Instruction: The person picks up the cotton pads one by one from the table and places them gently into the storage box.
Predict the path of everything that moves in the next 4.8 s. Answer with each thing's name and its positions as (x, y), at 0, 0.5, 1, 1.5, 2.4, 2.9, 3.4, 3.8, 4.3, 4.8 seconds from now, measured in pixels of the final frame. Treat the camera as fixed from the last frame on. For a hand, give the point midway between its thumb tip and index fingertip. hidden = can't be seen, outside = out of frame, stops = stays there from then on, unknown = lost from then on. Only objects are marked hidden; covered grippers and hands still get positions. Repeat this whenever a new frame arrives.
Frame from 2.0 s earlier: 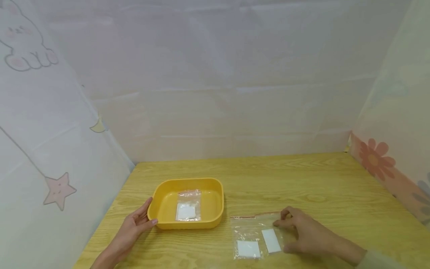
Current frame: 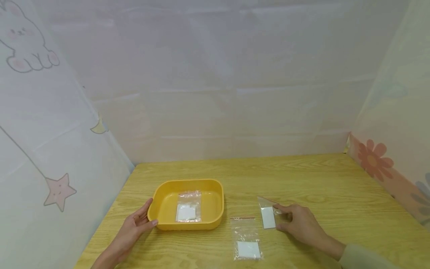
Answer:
clear zip bag with white cotton pad: (269, 214) (271, 214) (272, 213) (268, 202) (221, 183) (197, 193) (188, 204) stops
right hand: (279, 219) (281, 215) (277, 212) (274, 200) (227, 181) (199, 190) (190, 203) (191, 206) (190, 209) (197, 206)

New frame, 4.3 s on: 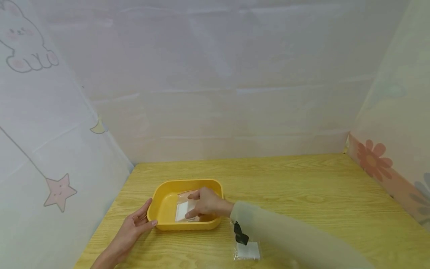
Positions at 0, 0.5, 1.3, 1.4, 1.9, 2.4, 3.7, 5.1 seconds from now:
clear zip bag with white cotton pad: (247, 246) (247, 246) (247, 246) (245, 239) (253, 223) (256, 208) (255, 204) (244, 195)
right hand: (190, 209) (197, 206) (252, 235) (254, 243) (263, 233) (267, 215) (266, 210) (250, 193)

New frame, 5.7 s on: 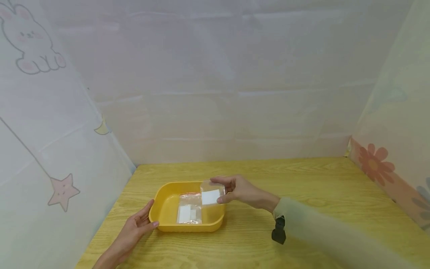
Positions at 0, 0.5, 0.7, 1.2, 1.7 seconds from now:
clear zip bag with white cotton pad: (212, 193) (193, 202) (191, 204) (189, 208) (189, 208)
right hand: (218, 191) (196, 202) (193, 204) (192, 209) (193, 210)

